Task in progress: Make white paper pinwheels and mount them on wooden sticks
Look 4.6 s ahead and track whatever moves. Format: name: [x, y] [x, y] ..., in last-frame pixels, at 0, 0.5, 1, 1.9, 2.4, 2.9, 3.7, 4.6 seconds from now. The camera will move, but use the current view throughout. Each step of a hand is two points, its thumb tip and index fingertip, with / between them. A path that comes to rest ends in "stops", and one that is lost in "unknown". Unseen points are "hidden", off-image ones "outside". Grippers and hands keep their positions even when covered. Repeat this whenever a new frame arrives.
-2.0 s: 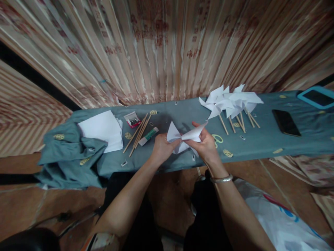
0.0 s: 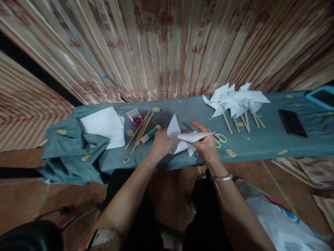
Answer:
white paper pinwheel: [181, 137] [180, 137] [181, 137] [181, 137] [180, 136] [180, 138] [177, 142] [193, 142]
left hand: [184, 137]/[181, 137] [184, 137]/[181, 139] [183, 137]/[181, 137] [183, 139]/[181, 138] [182, 140]/[179, 140] [181, 140]/[180, 140] [181, 144]/[176, 144] [142, 130]/[145, 129]
right hand: [183, 138]/[189, 123] [183, 137]/[189, 125] [182, 138]/[189, 126] [183, 139]/[187, 127] [183, 140]/[187, 128] [182, 139]/[186, 131] [180, 143]/[183, 134] [193, 143]/[196, 134]

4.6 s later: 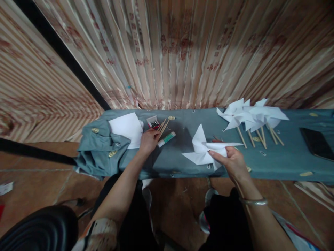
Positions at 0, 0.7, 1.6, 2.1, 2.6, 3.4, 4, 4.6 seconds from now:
white paper pinwheel: [207, 150] [203, 154] hidden hidden [201, 154] [212, 153] stops
wooden stick: [162, 130] [162, 129] [190, 134] [197, 141] [197, 145] [198, 154] [195, 157] [193, 157]
left hand: [159, 135]/[162, 134] [162, 133]/[163, 132] [189, 139]/[186, 139] [193, 148]/[191, 150] [194, 153]/[191, 155] [197, 157]/[192, 162] [193, 159]/[189, 164] [194, 158]/[190, 164]

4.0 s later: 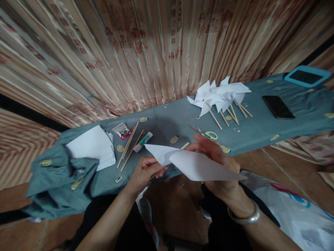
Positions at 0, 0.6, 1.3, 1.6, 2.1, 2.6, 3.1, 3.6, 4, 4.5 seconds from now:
white paper pinwheel: [178, 156] [182, 153] [174, 148] [168, 152] [170, 158] stops
wooden stick: [170, 160] [167, 161] [162, 165] [161, 185] [170, 187] [171, 188] [169, 188] [170, 187] stops
left hand: [166, 165]/[166, 170] [167, 164]/[167, 170] [165, 169]/[164, 169] [168, 177]/[167, 175] [174, 180]/[173, 178] [173, 182]/[174, 180] [173, 181]/[174, 181] [173, 181]/[174, 180] [173, 191]/[179, 188] [172, 190]/[182, 197]
right hand: [192, 159]/[197, 136] [190, 152]/[191, 135] [175, 148]/[175, 140] [171, 150]/[170, 145] [173, 154]/[168, 148] [173, 156]/[167, 149] [172, 156]/[167, 150] [172, 156]/[166, 149] [173, 156]/[167, 151] [172, 157]/[168, 152]

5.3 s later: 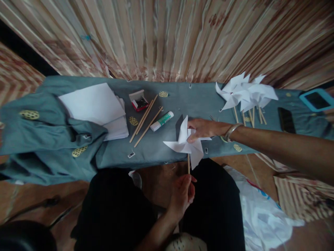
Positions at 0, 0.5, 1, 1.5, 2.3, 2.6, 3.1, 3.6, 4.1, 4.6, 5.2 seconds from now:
white paper pinwheel: [187, 142] [187, 142] [186, 141] [186, 141] [188, 138] [191, 139] [195, 133] [215, 114] [228, 96] [224, 98] [218, 97]
wooden stick: [189, 169] [190, 170] [193, 170] [193, 170] [191, 168] [192, 167] [195, 164] [211, 154] [217, 133] [213, 132] [208, 129]
left hand: [193, 174]/[195, 183] [193, 172]/[197, 182] [196, 171]/[201, 181] [196, 172]/[202, 182] [196, 172]/[198, 178] [197, 173]/[198, 177] [202, 169]/[200, 173] [225, 162]/[216, 164] [228, 138]/[218, 145] [224, 139]/[212, 140] [216, 139]/[205, 136]
right hand: [189, 142]/[186, 136] [189, 141]/[186, 136] [189, 142]/[186, 136] [189, 142]/[185, 136] [189, 138]/[188, 131] [196, 128]/[194, 118] [211, 126]/[209, 120] [224, 122]/[220, 119] [223, 130]/[214, 127] [217, 129]/[211, 125] [216, 124]/[210, 123]

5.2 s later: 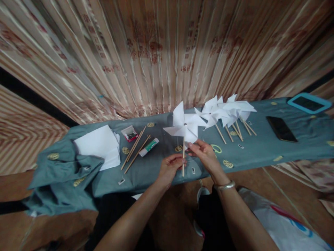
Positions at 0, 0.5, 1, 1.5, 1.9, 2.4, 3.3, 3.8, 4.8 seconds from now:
right hand: [187, 145]/[187, 144] [195, 140]/[198, 137] [193, 142]/[194, 140] [214, 132]/[213, 136] [207, 132]/[208, 130] [203, 136]/[204, 133] [197, 139]/[197, 144] [193, 141]/[192, 147] [215, 131]/[217, 131]

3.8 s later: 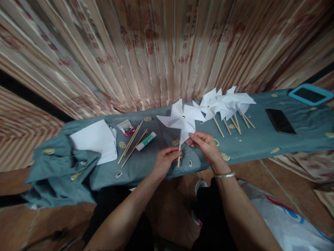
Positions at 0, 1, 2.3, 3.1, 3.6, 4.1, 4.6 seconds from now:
right hand: [189, 134]/[188, 140] [212, 124]/[214, 124] [199, 129]/[202, 130] [185, 138]/[186, 143] [178, 141]/[182, 146] [209, 124]/[210, 124] [204, 125]/[204, 124]

